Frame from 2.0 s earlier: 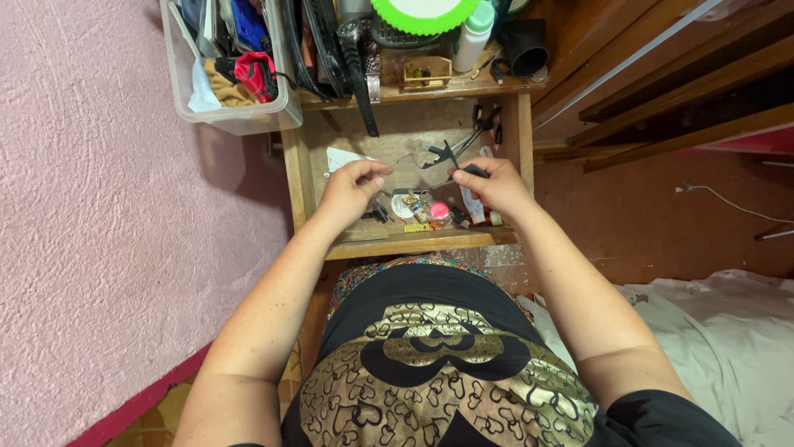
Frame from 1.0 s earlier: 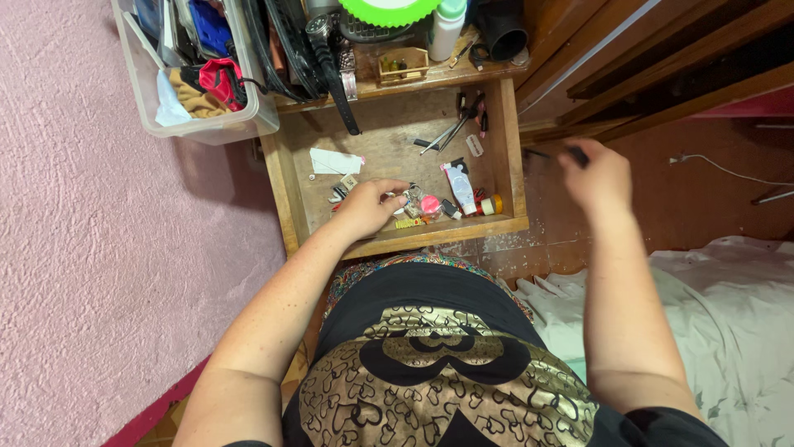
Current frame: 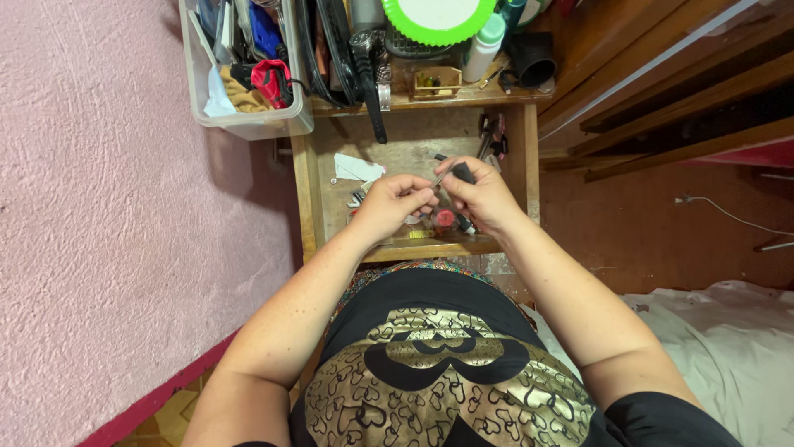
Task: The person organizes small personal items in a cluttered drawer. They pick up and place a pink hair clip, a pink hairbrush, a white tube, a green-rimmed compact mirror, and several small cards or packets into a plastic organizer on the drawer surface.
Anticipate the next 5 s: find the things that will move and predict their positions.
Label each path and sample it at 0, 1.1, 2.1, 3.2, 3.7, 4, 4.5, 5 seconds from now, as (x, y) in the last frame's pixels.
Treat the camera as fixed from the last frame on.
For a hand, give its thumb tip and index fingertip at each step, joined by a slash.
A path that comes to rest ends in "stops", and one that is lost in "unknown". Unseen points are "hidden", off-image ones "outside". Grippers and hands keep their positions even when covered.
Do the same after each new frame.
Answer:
black plug-in charger: (463, 173) (448, 152) (440, 137) (434, 131) (443, 138) (447, 135) (459, 162) (469, 182)
thin metal tweezers: (437, 184) (402, 167) (197, 6) hidden hidden hidden hidden hidden
left hand: (429, 192)/(435, 190) (385, 180)/(385, 171) outside outside outside outside (329, 158)/(336, 139) (243, 62)/(231, 46)
right hand: (445, 178)/(439, 170) (424, 153)/(425, 155) (417, 137)/(418, 140) (413, 133)/(411, 134) (422, 139)/(420, 140) (428, 135)/(423, 137) (469, 165)/(463, 158) (453, 186)/(452, 183)

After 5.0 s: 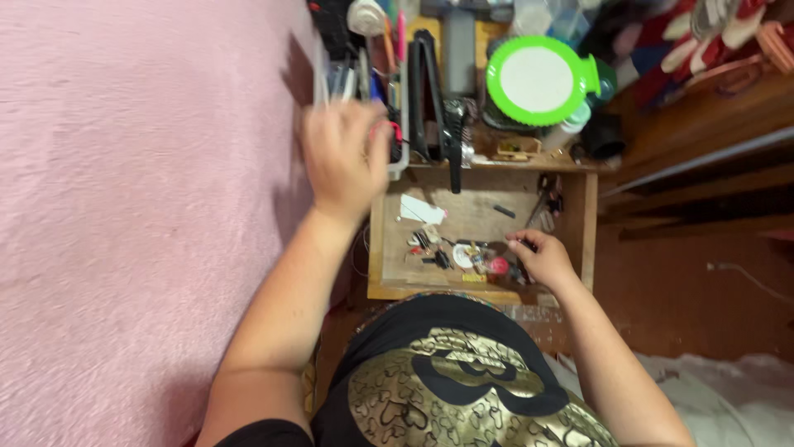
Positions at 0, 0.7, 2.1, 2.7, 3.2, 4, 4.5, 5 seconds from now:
black plug-in charger: (527, 245) (495, 177) (513, 167) (515, 168) (517, 169) (518, 173) (491, 205) (447, 235)
left hand: (381, 131)/(378, 118) (372, 47)/(361, 46) (395, 107)/(391, 104) (399, 93)/(400, 96) (382, 88)/(392, 87) (401, 99)/(402, 105) (439, 227)/(439, 222) (414, 240)/(425, 225)
right hand: (512, 246)/(510, 242) (470, 179)/(467, 167) (486, 166)/(482, 154) (489, 168)/(485, 157) (490, 168)/(487, 159) (493, 171)/(490, 160) (477, 214)/(473, 197) (437, 248)/(448, 236)

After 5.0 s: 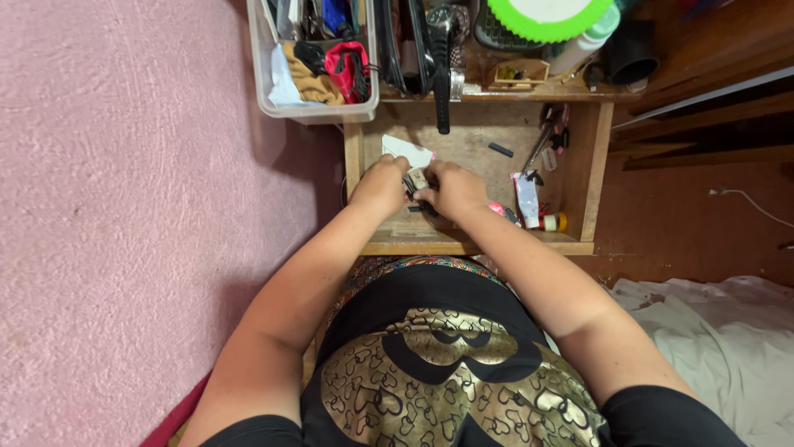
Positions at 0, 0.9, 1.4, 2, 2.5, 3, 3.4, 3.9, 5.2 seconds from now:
black plug-in charger: (432, 180) (488, 183) (519, 182) (497, 196) (480, 181) (499, 174) (524, 172) (513, 177) (501, 192)
small black adapter: (430, 213) (430, 213) (432, 214) (477, 214) (488, 212) (502, 209) (501, 210) (508, 224) (488, 233)
left hand: (394, 187)/(405, 169) (394, 187)/(402, 182) (420, 212)/(429, 196) (455, 202)/(461, 194) (465, 183)/(467, 172) (470, 185)/(489, 174) (468, 185)/(477, 169) (473, 183)/(496, 186) (453, 191)/(458, 165)
right hand: (420, 196)/(432, 181) (478, 186)/(480, 166) (500, 178)/(507, 175) (473, 206)/(470, 192) (493, 176)/(477, 144) (503, 157)/(475, 152) (539, 153)/(504, 140) (525, 149)/(488, 161) (467, 203)/(485, 180)

